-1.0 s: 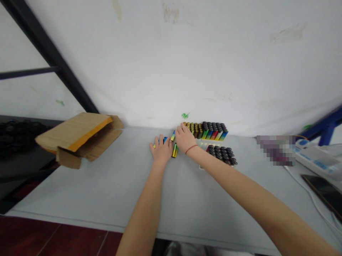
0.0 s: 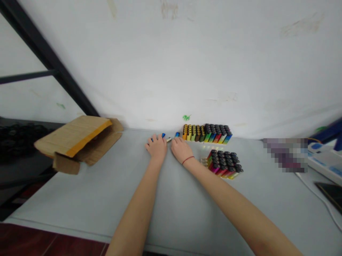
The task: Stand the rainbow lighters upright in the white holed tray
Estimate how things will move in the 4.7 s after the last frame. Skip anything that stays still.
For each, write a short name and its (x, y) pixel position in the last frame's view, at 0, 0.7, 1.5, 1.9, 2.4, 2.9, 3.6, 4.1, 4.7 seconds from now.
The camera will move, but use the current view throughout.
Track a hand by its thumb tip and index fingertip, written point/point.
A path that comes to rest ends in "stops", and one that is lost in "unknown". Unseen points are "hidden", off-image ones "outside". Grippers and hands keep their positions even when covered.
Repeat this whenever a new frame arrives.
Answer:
left hand: (162, 139)/(161, 137) (161, 146)/(163, 139) (164, 139)/(167, 137) (193, 162)/(192, 142) (213, 174)/(213, 158) (214, 174)/(213, 153) (212, 173)/(210, 153) (211, 166)/(209, 155) (213, 162)/(208, 152)
right hand: (173, 145)/(172, 145) (173, 146)/(172, 146) (174, 148)/(173, 145) (209, 170)/(210, 155) (214, 171)/(206, 150) (221, 180)/(221, 143) (222, 181)/(226, 152) (220, 180)/(223, 155) (222, 180)/(222, 159)

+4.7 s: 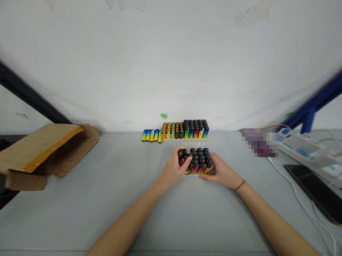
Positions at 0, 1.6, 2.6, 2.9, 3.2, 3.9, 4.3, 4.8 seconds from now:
bunch of red, green and pink lighters: (183, 157) (157, 152) (152, 151) (154, 150) stops
left hand: (189, 158)/(185, 150) (159, 154)/(153, 144) (164, 158)/(165, 152) (160, 158)/(159, 144) (156, 155)/(153, 142) (170, 152)/(165, 137) (200, 174)/(194, 145) (194, 168)/(196, 151)

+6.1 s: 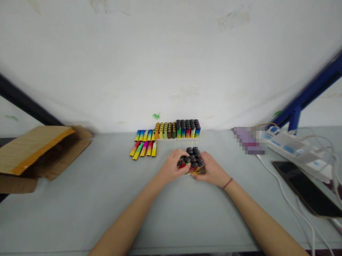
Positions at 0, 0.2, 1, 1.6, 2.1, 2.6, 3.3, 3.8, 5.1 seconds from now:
bunch of purple, white, red and green lighters: (183, 162) (182, 161) (143, 163) (148, 169) (143, 167) (143, 167) (146, 166) stops
left hand: (187, 164)/(188, 158) (188, 164)/(187, 158) (151, 153)/(146, 151) (150, 163)/(144, 155) (147, 170)/(143, 158) (139, 173)/(136, 162) (141, 159)/(140, 150) (158, 175)/(156, 156) (193, 165)/(192, 149)

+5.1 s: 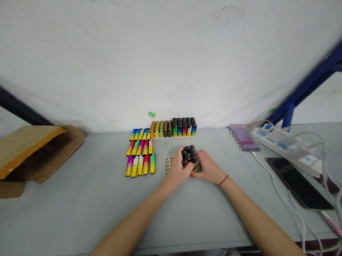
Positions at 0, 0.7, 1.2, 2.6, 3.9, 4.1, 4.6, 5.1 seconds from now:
handful of magenta and gold lighters: (185, 157) (186, 160) (186, 158) (150, 138) (142, 133) stops
left hand: (189, 163)/(188, 148) (188, 163)/(187, 150) (187, 160)/(190, 151) (153, 131)/(149, 133) (143, 133)/(143, 131) (147, 138)/(144, 131) (146, 139)/(142, 128) (141, 144)/(138, 133)

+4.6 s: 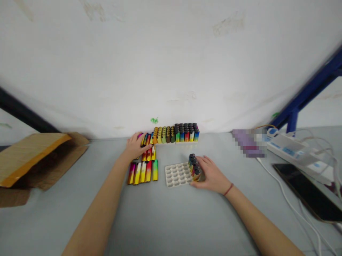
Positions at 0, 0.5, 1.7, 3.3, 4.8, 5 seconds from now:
white holed tray of rainbow lighters: (182, 174) (183, 173) (175, 175) (179, 175) (179, 175) (193, 168)
handful of mixed rainbow lighters: (194, 167) (194, 167) (193, 162) (132, 150) (132, 156) (132, 156)
left hand: (149, 144)/(145, 134) (144, 150)/(141, 139) (197, 167)/(194, 152) (139, 144)/(134, 140) (147, 157)/(146, 149) (147, 157)/(146, 149)
right hand: (190, 184)/(189, 160) (191, 184)/(190, 159) (191, 181)/(189, 160) (187, 186)/(188, 162) (191, 182)/(187, 166) (203, 176)/(201, 165)

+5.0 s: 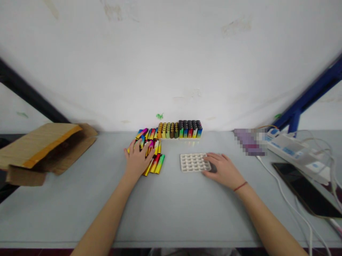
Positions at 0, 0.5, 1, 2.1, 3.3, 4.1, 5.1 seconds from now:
white holed tray of rainbow lighters: (195, 162) (218, 149) (190, 134) stops
full tray of black-capped rainbow lighters: (190, 129) (190, 129) (190, 130) (196, 148) (196, 152) (200, 160) (200, 161)
green-yellow lighter: hidden hidden hidden (183, 147) (185, 154) (186, 162) (182, 191)
left hand: (152, 150)/(151, 143) (191, 151)/(189, 146) (185, 149)/(180, 142) (182, 158)/(180, 151) (187, 162)/(186, 152) (189, 167)/(187, 148) (188, 167)/(184, 154)
right hand: (205, 170)/(203, 161) (216, 152)/(219, 142) (196, 138)/(200, 137) (208, 165)/(211, 161) (207, 162)/(205, 145) (204, 173)/(203, 152) (203, 173)/(203, 152)

